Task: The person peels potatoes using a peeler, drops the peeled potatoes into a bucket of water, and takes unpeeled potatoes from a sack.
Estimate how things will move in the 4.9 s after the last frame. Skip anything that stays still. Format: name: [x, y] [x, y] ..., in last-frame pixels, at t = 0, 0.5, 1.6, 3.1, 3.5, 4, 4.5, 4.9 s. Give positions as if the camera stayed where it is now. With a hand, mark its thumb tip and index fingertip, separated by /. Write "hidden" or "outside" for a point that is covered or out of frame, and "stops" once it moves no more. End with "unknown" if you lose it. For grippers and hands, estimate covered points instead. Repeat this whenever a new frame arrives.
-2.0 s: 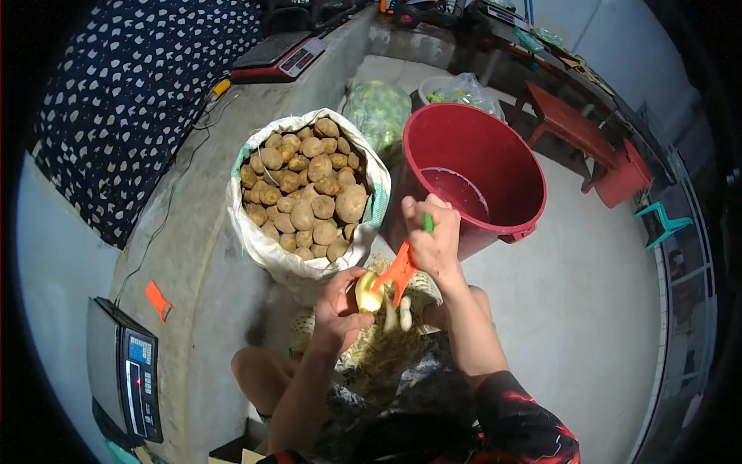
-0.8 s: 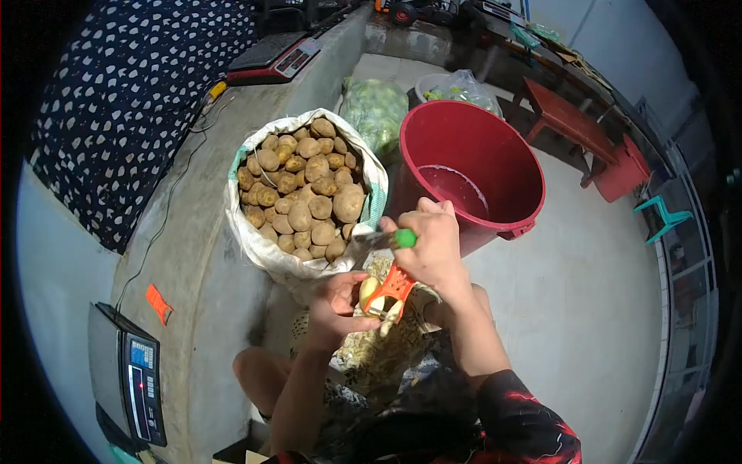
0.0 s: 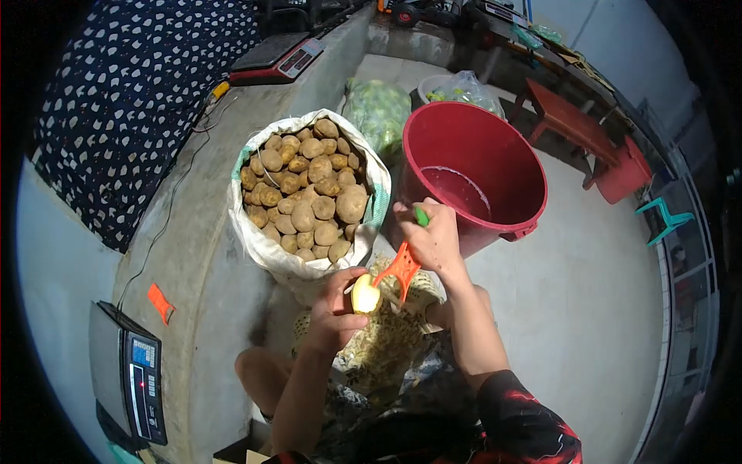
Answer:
orange Y-shaped peeler: [401, 268] [397, 281] [400, 285] [399, 270] [400, 268] [391, 278] [398, 254] [399, 251]
green-handled knife: [416, 213] [403, 233] [402, 231] [412, 210] [415, 210] [407, 223] [414, 203] [415, 204]
left hand: [363, 323]/[361, 270] [367, 322]/[365, 273] [379, 328]/[371, 276] [357, 321]/[365, 275] [360, 313]/[365, 270] stops

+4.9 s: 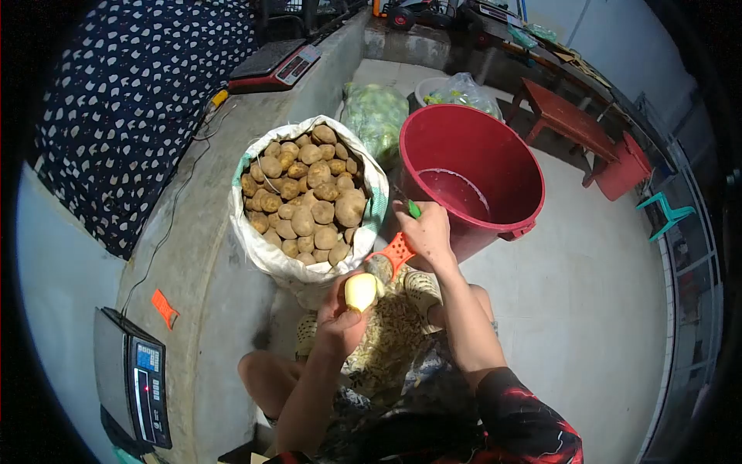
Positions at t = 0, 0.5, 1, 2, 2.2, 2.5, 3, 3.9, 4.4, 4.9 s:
small oval peeled potato: [361, 291] [360, 292] [345, 300] [354, 309] [352, 307] [354, 306] [354, 308] [353, 306] [348, 306] [338, 303]
orange Y-shaped peeler: [397, 253] [400, 261] [376, 275] [373, 286] [378, 283] [379, 286] [384, 262] [376, 271] [386, 268] [374, 276]
green-handled knife: [410, 206] [415, 207] [389, 225] [378, 240] [382, 234] [380, 238] [391, 215] [387, 227] [394, 217] [390, 224]
left hand: [355, 315]/[359, 272] [349, 315]/[359, 273] [336, 282]/[337, 279] [339, 289]/[329, 285] [340, 290]/[330, 284] [338, 292]/[328, 283] [341, 294]/[329, 287] [334, 292]/[326, 288] [338, 292]/[332, 283] [330, 287]/[329, 280]
right hand: [397, 209]/[408, 217] [393, 212]/[405, 231] [379, 233]/[385, 231] [374, 246]/[384, 241] [373, 241]/[386, 241] [371, 244]/[384, 246] [381, 229]/[387, 230] [379, 232]/[390, 234] [382, 225]/[394, 227] [368, 231]/[381, 234]

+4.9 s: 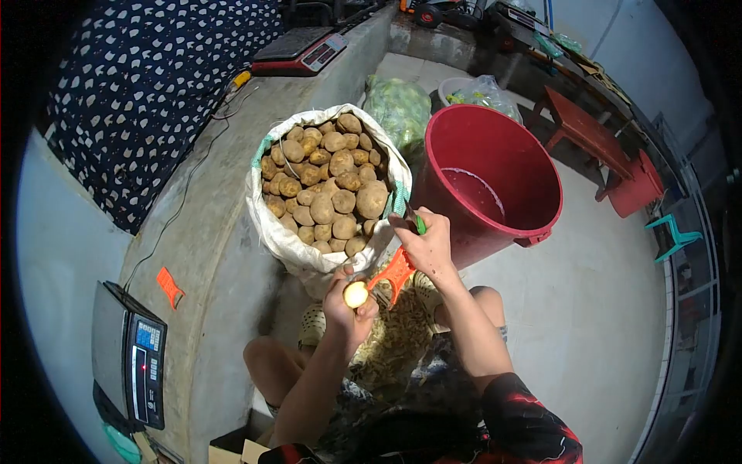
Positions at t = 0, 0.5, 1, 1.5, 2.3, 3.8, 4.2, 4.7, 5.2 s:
small oval peeled potato: [356, 295] [342, 281] [376, 304] [375, 304] [376, 302] [480, 185] hidden hidden hidden
orange Y-shaped peeler: [395, 270] [398, 265] [406, 270] [404, 264] [410, 271] [519, 239] [522, 238] [496, 237] [480, 236]
green-handled knife: [416, 219] [419, 216] [416, 219] [413, 215] [423, 217] [544, 204] [546, 202] [522, 199] [508, 194]
left hand: [348, 278]/[349, 271] [330, 268]/[346, 269] [362, 284]/[376, 287] [365, 289]/[374, 287] [364, 289]/[370, 289] [486, 191]/[483, 176] [459, 203]/[461, 189] [277, 185]/[260, 163] [272, 176]/[257, 157]
right hand: [394, 224]/[406, 228] [399, 221]/[410, 225] [406, 223]/[414, 231] [403, 224]/[416, 222] [405, 228]/[416, 230] [522, 193]/[524, 214] [525, 191]/[528, 212] [499, 191]/[502, 212] [485, 191]/[488, 210]

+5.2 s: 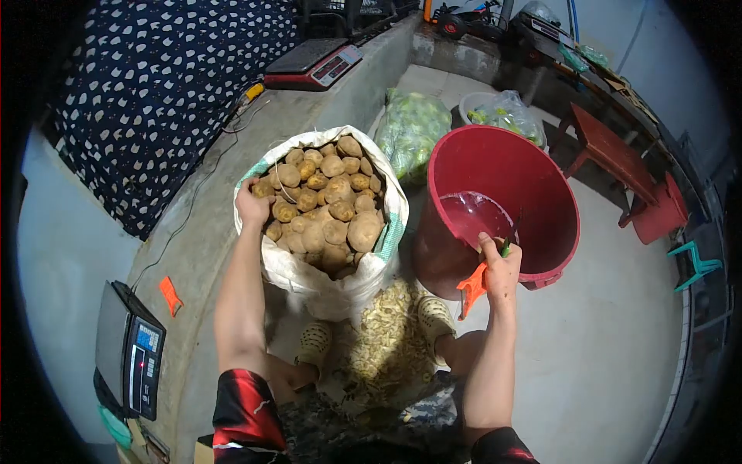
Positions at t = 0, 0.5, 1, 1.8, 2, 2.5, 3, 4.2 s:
round brown potato: [262, 188] [332, 270] [343, 293] [333, 293] [350, 296] [367, 312] stops
orange Y-shaped peeler: [472, 285] [394, 332] [373, 349] [390, 328] [394, 308] [386, 305] [397, 304] [409, 298]
green-handled knife: [509, 239] [400, 281] [366, 303] [401, 277] [421, 258] [405, 253] [419, 249] [433, 244]
left hand: [268, 200]/[254, 180] [331, 285]/[326, 257] [345, 312]/[329, 282] [319, 304]/[323, 275] [349, 319]/[343, 282] [368, 335]/[363, 295] [362, 344]/[361, 298] [362, 338]/[353, 294]
right hand: [482, 234]/[484, 257] [394, 289]/[404, 290] [372, 310]/[374, 304] [383, 282]/[401, 292] [393, 256]/[406, 279] [396, 258]/[402, 263] [410, 251]/[415, 260] [409, 239]/[419, 267]

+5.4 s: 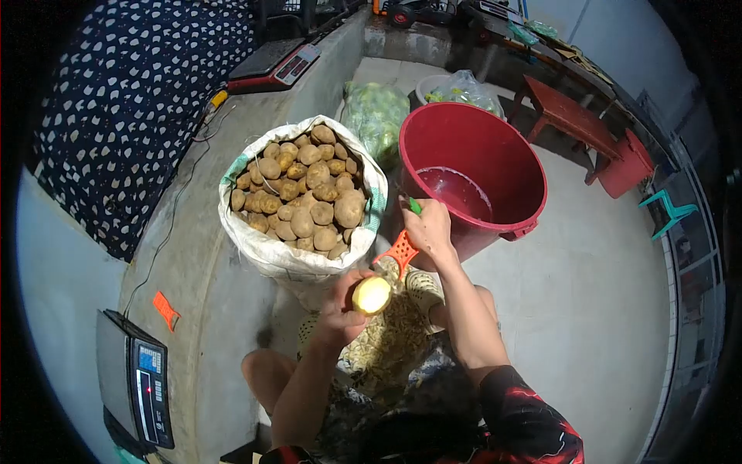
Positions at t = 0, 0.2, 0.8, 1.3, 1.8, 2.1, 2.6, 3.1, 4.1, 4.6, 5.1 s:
round brown potato: [371, 296] [369, 284] [369, 293] [375, 291] [372, 295] [362, 282] [357, 276] [354, 275] [366, 294] [370, 286] [366, 296]
orange Y-shaped peeler: [401, 252] [393, 274] [404, 256] [398, 281] [404, 260] [412, 248] [405, 252] [399, 254] [404, 254] [394, 277] [399, 252]
green-handled knife: [410, 203] [400, 218] [413, 203] [395, 226] [412, 207] [427, 198] [419, 202] [415, 207] [417, 202] [402, 220] [411, 202]
left hand: [367, 316]/[371, 272] [372, 306]/[365, 265] [359, 314]/[362, 269] [378, 315]/[371, 272] [373, 315]/[368, 272] [362, 307]/[355, 264] [360, 297]/[348, 259] [360, 297]/[347, 259] [360, 319]/[363, 273] [369, 314]/[361, 266] [359, 319]/[363, 272]
right hand: [402, 204]/[411, 219] [393, 212]/[405, 219] [400, 206]/[404, 222] [395, 221]/[405, 226] [402, 211]/[414, 212] [410, 195]/[419, 215] [406, 203]/[417, 219] [404, 206]/[418, 214] [400, 199]/[409, 221] [395, 218]/[402, 224] [401, 203]/[412, 215]

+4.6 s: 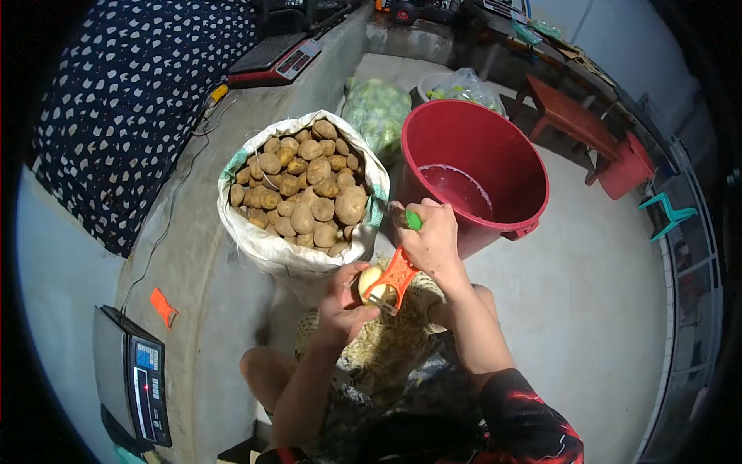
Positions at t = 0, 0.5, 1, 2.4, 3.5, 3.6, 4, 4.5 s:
orange Y-shaped peeler: [397, 275] [401, 250] [402, 267] [409, 256] [406, 248] [400, 265] [396, 272] [400, 260]
green-handled knife: [406, 217] [414, 199] [415, 207] [427, 201] [426, 197] [418, 206] [413, 212] [412, 204]
left hand: [371, 313]/[363, 263] [361, 318]/[366, 270] [376, 322]/[373, 269] [366, 310]/[358, 261] [355, 322]/[363, 273] [362, 312]/[361, 267] stops
right hand: [398, 215]/[405, 221] [404, 200]/[415, 213] [400, 213]/[407, 221] [403, 201]/[416, 220] [408, 199]/[415, 217] [399, 209]/[409, 223] stops

